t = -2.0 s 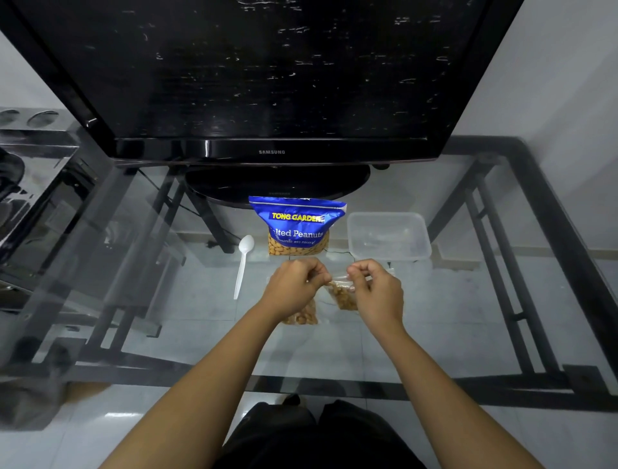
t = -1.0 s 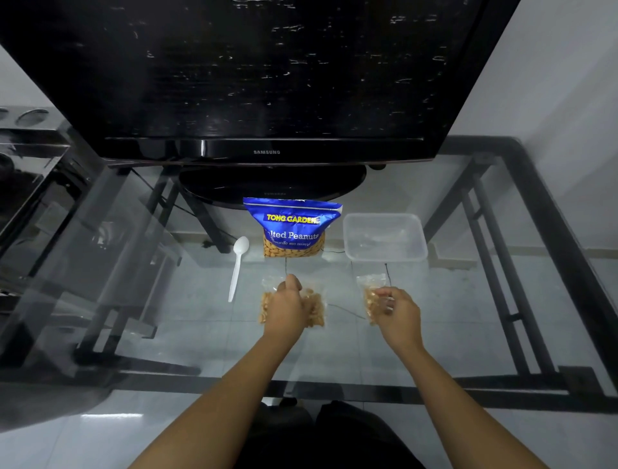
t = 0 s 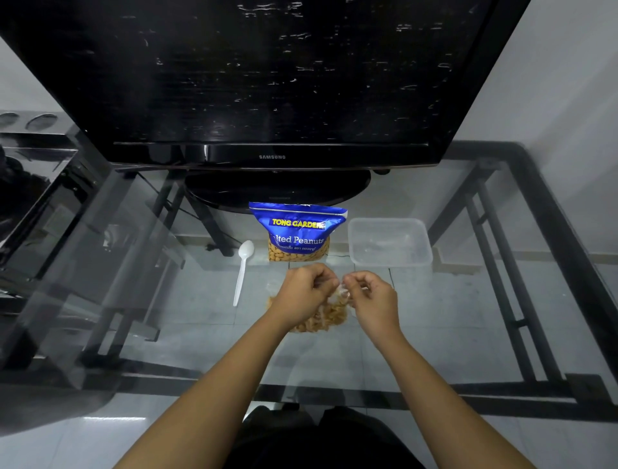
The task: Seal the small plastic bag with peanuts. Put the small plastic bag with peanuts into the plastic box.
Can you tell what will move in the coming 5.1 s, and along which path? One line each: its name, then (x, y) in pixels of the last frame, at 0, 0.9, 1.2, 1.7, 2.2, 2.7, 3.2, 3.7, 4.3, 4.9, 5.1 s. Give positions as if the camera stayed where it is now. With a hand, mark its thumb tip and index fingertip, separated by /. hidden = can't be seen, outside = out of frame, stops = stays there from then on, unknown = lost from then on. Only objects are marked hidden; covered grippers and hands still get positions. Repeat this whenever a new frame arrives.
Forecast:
small clear bag of peanuts: (335, 306) (344, 302) (340, 309) (343, 315) (343, 315) (343, 315) (343, 315) (343, 315) (343, 315) (360, 316) (368, 317)
small clear bag of peanuts: (309, 324) (309, 324) (309, 324) (309, 324) (309, 324) (309, 324) (309, 324) (309, 324) (309, 324) (342, 312) (347, 314)
clear plastic box lid: (389, 241) (389, 241) (389, 241) (389, 241) (388, 246) (408, 241) (479, 236) (467, 257) stops
left hand: (335, 279)/(336, 282) (339, 317)/(329, 307) (337, 313)/(327, 307) (354, 263)/(341, 252) (355, 263)/(346, 256) (364, 251)/(357, 244) (355, 247)/(342, 249) (351, 246)/(341, 246) (305, 302)/(295, 297) (337, 312)/(335, 304) (341, 318)/(341, 308)
right hand: (345, 278)/(344, 281) (362, 280)/(361, 287) (356, 287)/(357, 291) (418, 249)/(430, 241) (414, 266)/(428, 250) (447, 239)/(457, 234) (496, 261)/(516, 245) (477, 278)/(494, 267) (341, 319)/(350, 305) (363, 320)/(372, 303) (370, 323)/(376, 306)

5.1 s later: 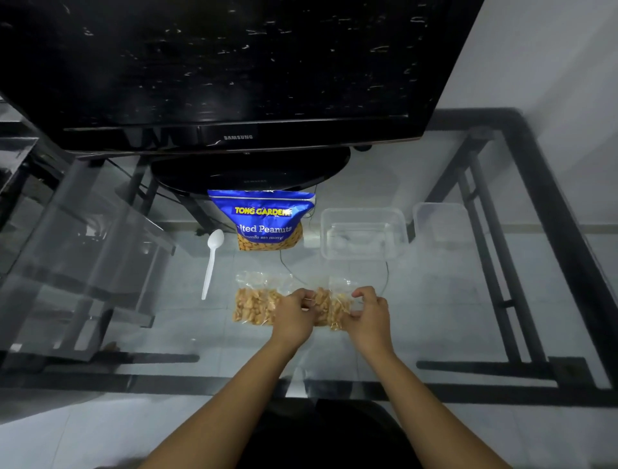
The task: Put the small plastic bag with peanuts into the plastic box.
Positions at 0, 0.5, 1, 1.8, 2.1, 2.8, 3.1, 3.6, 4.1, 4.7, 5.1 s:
small clear bag of peanuts: (340, 308) (384, 232) (380, 242) (373, 240) (373, 240) (373, 240) hidden hidden hidden hidden hidden
small clear bag of peanuts: (319, 305) (352, 232) (357, 240) (348, 241) (348, 241) (348, 241) hidden hidden hidden hidden hidden
pair of small clear peanut bags: (257, 302) (257, 302) (257, 302) (261, 302) (264, 303) (303, 285) (366, 239) (366, 241) stops
left hand: (313, 309)/(314, 298) (342, 233)/(342, 223) (338, 238)/(339, 227) (249, 300)/(233, 297) (254, 303)/(247, 303) (294, 283)/(292, 283) (355, 237)/(350, 239) (340, 234)/(340, 228) (329, 234)/(329, 223) (322, 245)/(324, 223) (325, 243)/(324, 222)
right hand: (343, 313)/(349, 296) (389, 238)/(386, 218) (391, 239)/(388, 223) (273, 313)/(285, 293) (272, 318)/(282, 294) (320, 293)/(327, 266) (383, 246)/(389, 220) (379, 249)/(383, 236) (381, 247)/(369, 232) (435, 253)/(475, 238) (437, 265)/(480, 253)

